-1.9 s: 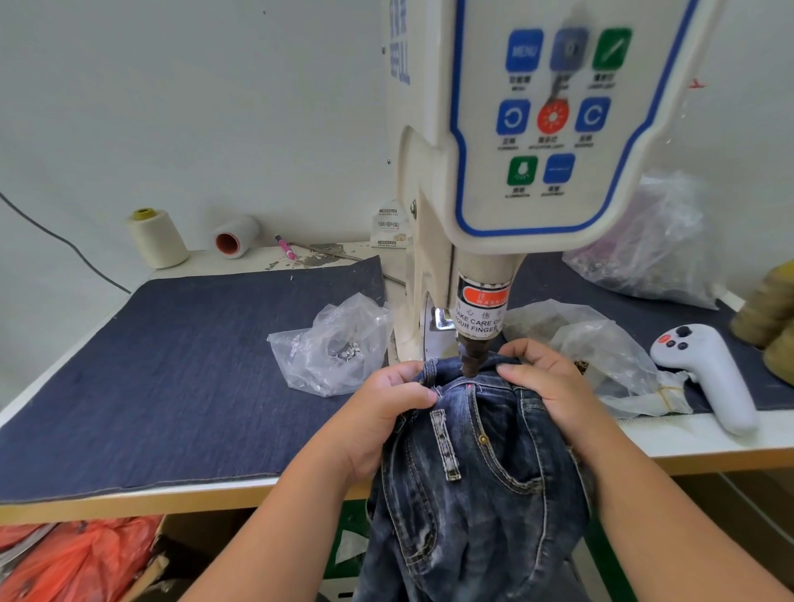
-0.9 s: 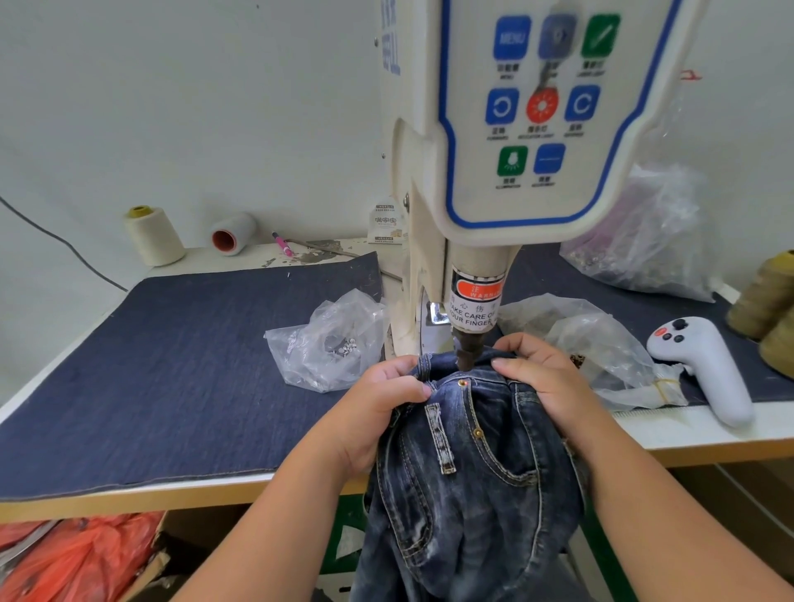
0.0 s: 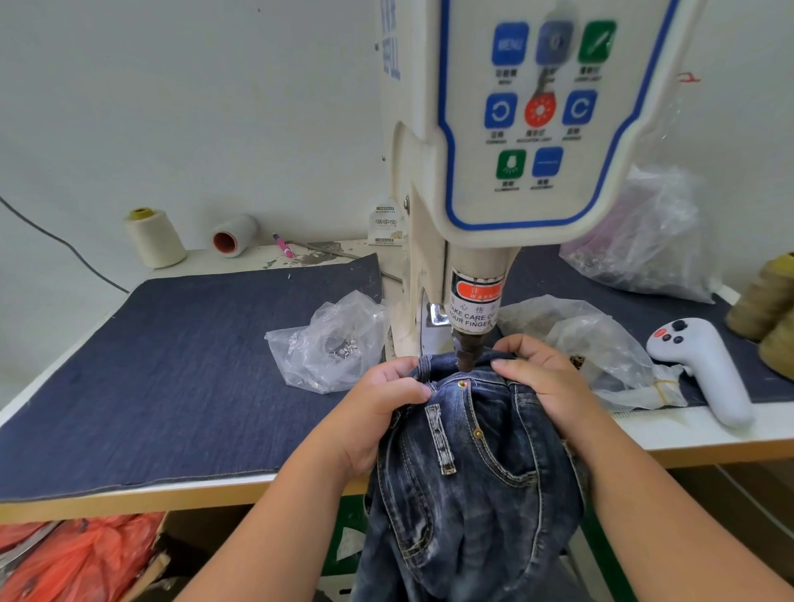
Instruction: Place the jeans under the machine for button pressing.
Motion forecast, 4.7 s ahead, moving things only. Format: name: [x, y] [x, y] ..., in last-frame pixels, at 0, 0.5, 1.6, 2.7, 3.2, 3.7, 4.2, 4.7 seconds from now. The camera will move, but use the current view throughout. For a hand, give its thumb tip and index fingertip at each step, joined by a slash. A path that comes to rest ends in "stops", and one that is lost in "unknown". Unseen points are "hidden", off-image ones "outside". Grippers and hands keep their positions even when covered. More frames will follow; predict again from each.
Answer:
blue denim jeans: [471, 482] [471, 482] [472, 478] [467, 559] outside [220, 539] [258, 452] [133, 381]
left hand: [435, 398]/[456, 374] [434, 398]/[456, 374] [434, 400]/[462, 373] [442, 529]/[451, 450] [384, 598]/[395, 446] [28, 384]/[186, 317] [193, 478]/[148, 400] [83, 228]/[26, 159]
right hand: [488, 366]/[488, 359] [488, 365]/[489, 359] [488, 369]/[489, 356] [499, 486]/[501, 443] [370, 417]/[392, 343] outside/[330, 447] [281, 360]/[237, 382] [381, 475]/[368, 446]

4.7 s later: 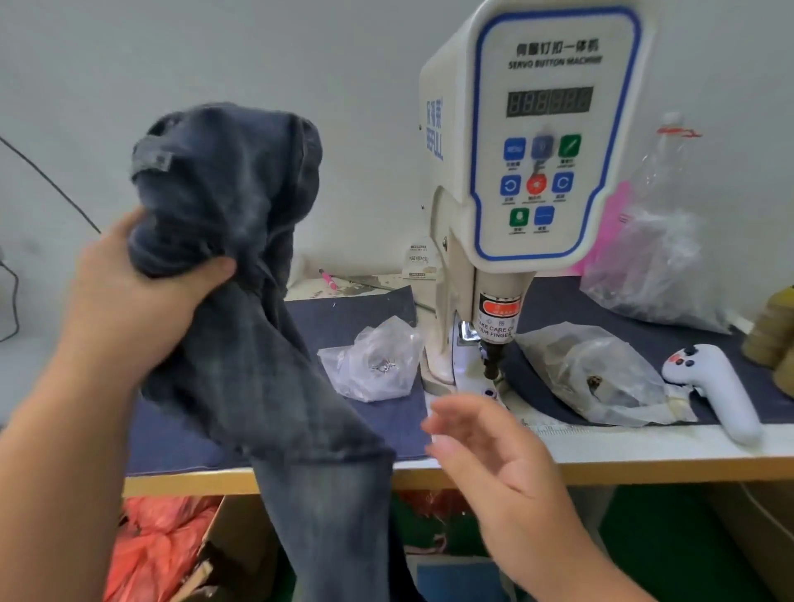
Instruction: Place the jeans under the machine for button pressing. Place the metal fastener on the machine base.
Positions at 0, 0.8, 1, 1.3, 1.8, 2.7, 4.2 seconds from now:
blue denim jeans: [261, 360] [297, 385] stops
left hand: [235, 259]/[209, 216] [385, 356]/[390, 355] [377, 368]/[381, 364] [375, 362]/[379, 367] [380, 363]/[383, 369] [396, 338]/[397, 343] [446, 413]/[443, 420]
right hand: [426, 442]/[418, 415] [598, 391]/[588, 389] [595, 386]/[581, 389] [594, 382]/[594, 400] [603, 385]/[594, 388] stops

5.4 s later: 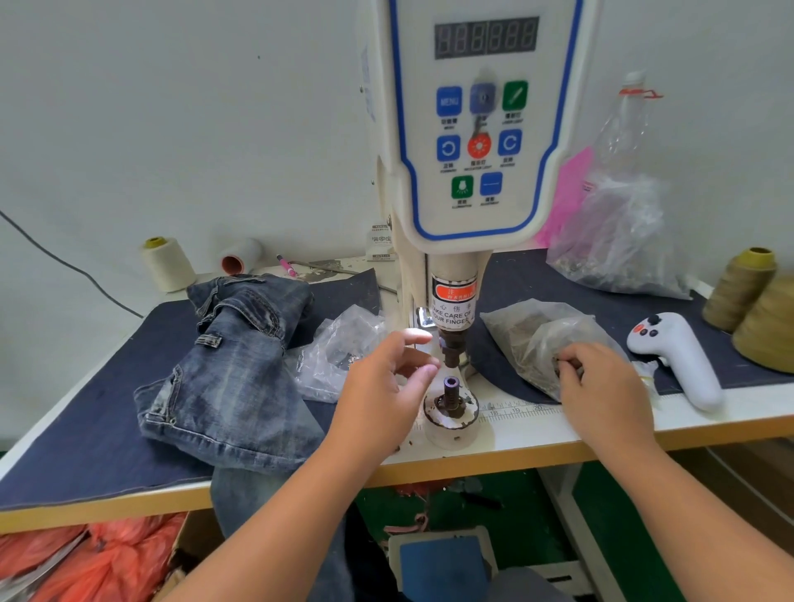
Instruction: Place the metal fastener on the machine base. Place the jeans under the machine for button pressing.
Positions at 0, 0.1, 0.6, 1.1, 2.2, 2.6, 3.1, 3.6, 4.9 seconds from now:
blue denim jeans: [242, 403] [242, 403] [242, 403] [242, 403] [242, 403] [259, 408] [210, 399] [331, 491] [384, 525]
small copper rivet cap: hidden hidden [497, 375] [462, 373] hidden hidden hidden hidden hidden
left hand: [433, 365]/[434, 342] [410, 358]/[412, 337] [363, 368]/[366, 365] [361, 369]/[366, 370] [316, 297]/[323, 289] [269, 317]/[249, 337] [219, 255]/[192, 246] [382, 470]/[321, 384] [325, 448]/[262, 367]
right hand: [568, 360]/[558, 363] [568, 359]/[560, 359] [495, 380]/[494, 371] [463, 382]/[455, 369] [489, 400]/[482, 382] [509, 453]/[500, 434] [486, 443]/[468, 437] [431, 429]/[427, 362] [457, 508]/[438, 423]

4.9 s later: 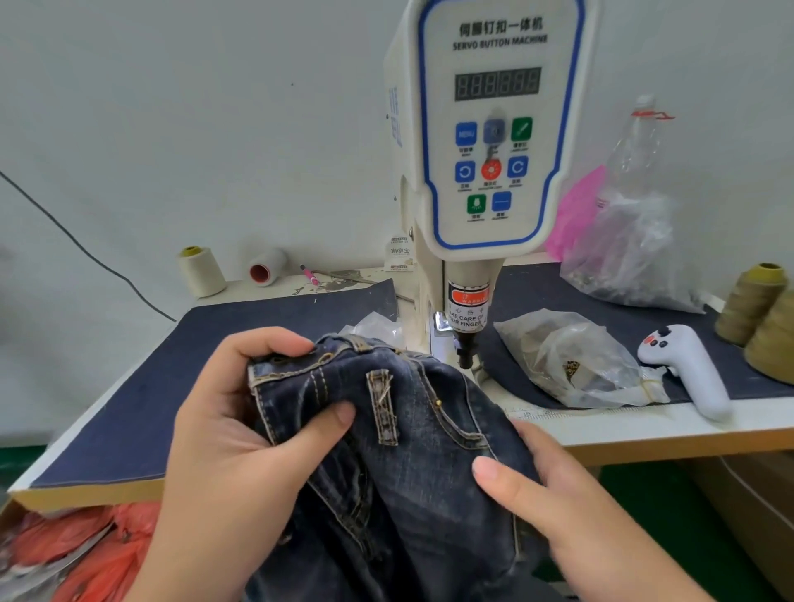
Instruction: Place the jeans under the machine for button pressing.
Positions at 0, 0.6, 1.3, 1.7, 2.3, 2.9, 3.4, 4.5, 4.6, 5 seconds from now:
blue denim jeans: [409, 472] [435, 476] [525, 493] [496, 501] [462, 468] [465, 441] [461, 445] [466, 445] [466, 447] [464, 451]
left hand: [357, 421]/[306, 351] [402, 503]/[377, 438] [452, 462]/[450, 435] [462, 465]/[460, 449] [420, 390]/[435, 395] [433, 359]/[442, 356] [446, 358]/[423, 359] [439, 384]/[432, 400] [435, 388]/[429, 404] [431, 391]/[428, 404]
right hand: [469, 483]/[453, 415] [469, 495]/[504, 428] [481, 580]/[423, 396] [519, 477]/[509, 436] [489, 397]/[482, 379] [484, 360]/[472, 344] [474, 362]/[479, 350] [477, 354]/[483, 343] stops

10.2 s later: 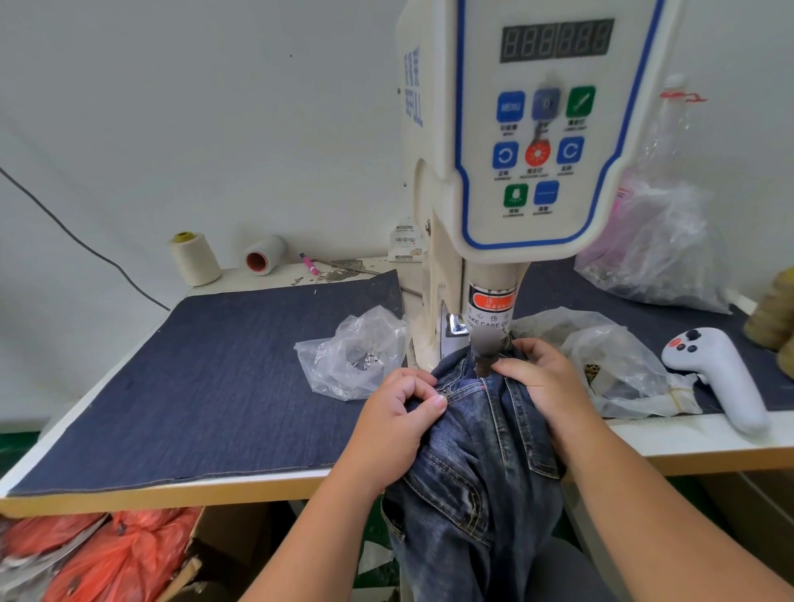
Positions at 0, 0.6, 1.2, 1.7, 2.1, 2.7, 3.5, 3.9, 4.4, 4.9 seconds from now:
blue denim jeans: [474, 472] [473, 471] [472, 472] [473, 470] [473, 470] [492, 486] [517, 517] [513, 521] [519, 529] [493, 523]
left hand: [441, 400]/[439, 413] [441, 401]/[437, 412] [441, 401]/[437, 414] [441, 401]/[437, 414] [446, 404]/[442, 416] [495, 462]/[482, 456] [523, 563]/[488, 542] [475, 526]/[465, 530] [481, 548]/[473, 564] [526, 566]/[490, 483]
right hand: [489, 362]/[497, 348] [490, 364]/[498, 349] [490, 363]/[497, 349] [490, 364]/[498, 351] [493, 364]/[502, 346] [505, 377]/[522, 354] [534, 471]/[550, 421] [558, 491]/[563, 421] [555, 503]/[568, 418] [470, 457]/[506, 402]

